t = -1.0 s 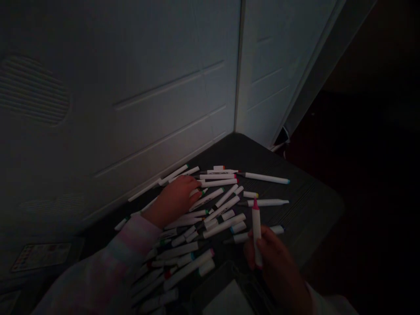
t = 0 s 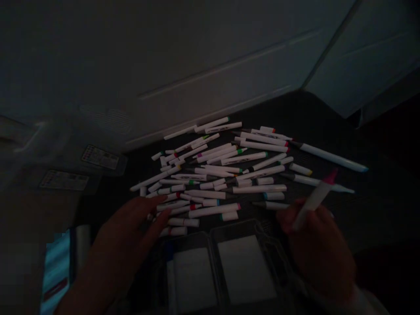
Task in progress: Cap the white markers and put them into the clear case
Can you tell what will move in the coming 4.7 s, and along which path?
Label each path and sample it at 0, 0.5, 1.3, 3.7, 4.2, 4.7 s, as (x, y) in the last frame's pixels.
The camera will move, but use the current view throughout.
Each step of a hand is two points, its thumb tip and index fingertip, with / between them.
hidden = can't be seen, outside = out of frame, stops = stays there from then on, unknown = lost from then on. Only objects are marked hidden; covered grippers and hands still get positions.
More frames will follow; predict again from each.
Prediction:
white marker with pink tip: (296, 204) (269, 205) (266, 207) (265, 201) stops
white marker cap with pink end: hidden hidden hidden hidden (123, 239) (132, 241)
left hand: (168, 213)/(169, 201) (147, 216)/(151, 209) (139, 220)/(143, 215) (135, 240)/(132, 231) (127, 224)/(127, 219) (134, 224)/(131, 216)

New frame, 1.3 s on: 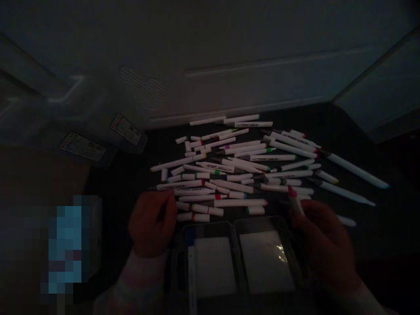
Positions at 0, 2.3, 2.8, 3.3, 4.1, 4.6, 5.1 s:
white marker with pink tip: (296, 205) (298, 199) (297, 200) (299, 201) (301, 203) (309, 200) (309, 206)
white marker cap with pink end: hidden hidden (151, 214) (159, 218) (185, 220) stops
left hand: (168, 198)/(173, 194) (156, 219)/(152, 210) (148, 202)/(150, 196) (157, 203)/(152, 195) (175, 210)/(179, 201) (179, 207)/(178, 202) (177, 209)/(177, 204)
right hand: (293, 212)/(296, 206) (295, 210)/(294, 208) (297, 211)/(293, 208) (297, 212)/(295, 209) (303, 213)/(298, 208) (310, 213)/(304, 211) (312, 217)/(301, 213)

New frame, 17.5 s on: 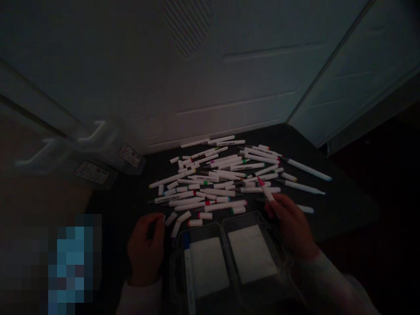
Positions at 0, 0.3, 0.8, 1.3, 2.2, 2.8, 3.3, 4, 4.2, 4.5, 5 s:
left hand: (160, 219)/(162, 218) (159, 220)/(161, 219) (170, 211)/(173, 207) (183, 206)/(187, 202) (177, 204)/(176, 201) (176, 204)/(176, 202) stops

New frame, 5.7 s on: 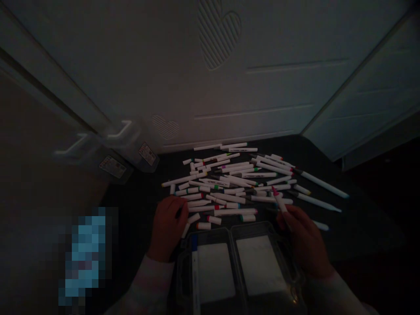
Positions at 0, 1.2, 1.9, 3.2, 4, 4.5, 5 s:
left hand: (186, 204)/(188, 203) (185, 205)/(187, 204) (186, 205)/(188, 203) (186, 205)/(188, 203) (186, 205)/(188, 203) (181, 203)/(182, 201) (170, 203)/(176, 196)

